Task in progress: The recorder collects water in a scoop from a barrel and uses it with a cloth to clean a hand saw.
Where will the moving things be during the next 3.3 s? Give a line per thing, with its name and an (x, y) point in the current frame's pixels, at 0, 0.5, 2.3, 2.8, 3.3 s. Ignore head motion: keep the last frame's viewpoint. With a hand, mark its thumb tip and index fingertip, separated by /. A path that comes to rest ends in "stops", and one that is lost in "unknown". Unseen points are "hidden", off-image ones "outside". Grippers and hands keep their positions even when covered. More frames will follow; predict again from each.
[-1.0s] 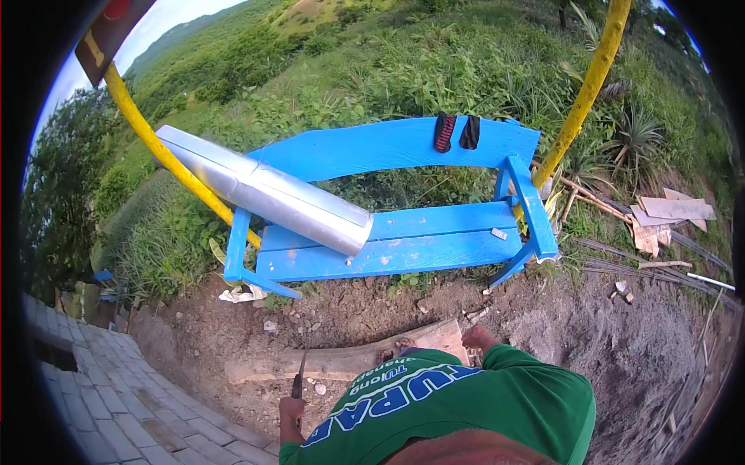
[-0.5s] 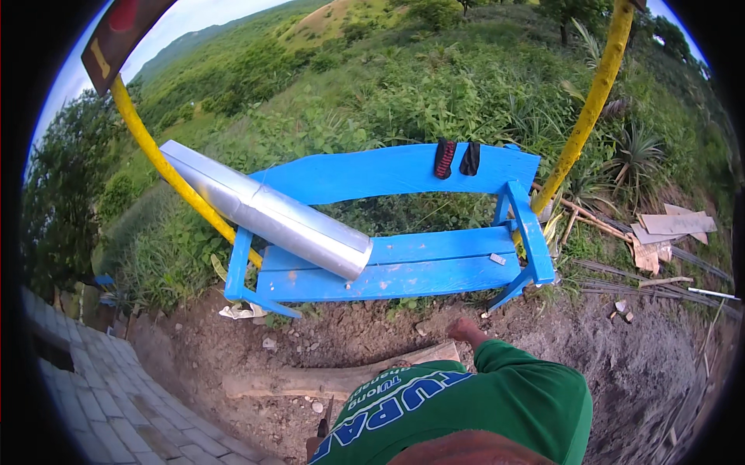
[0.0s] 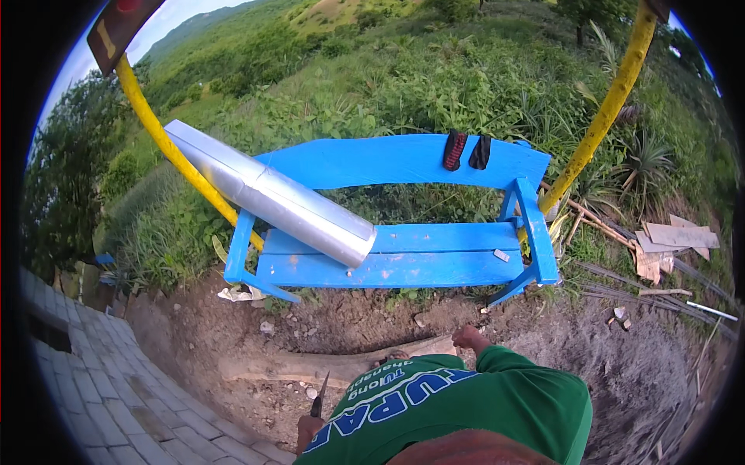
right hand: (455, 347)/(456, 344) (456, 349)/(454, 346) (427, 259)/(428, 252) unknown

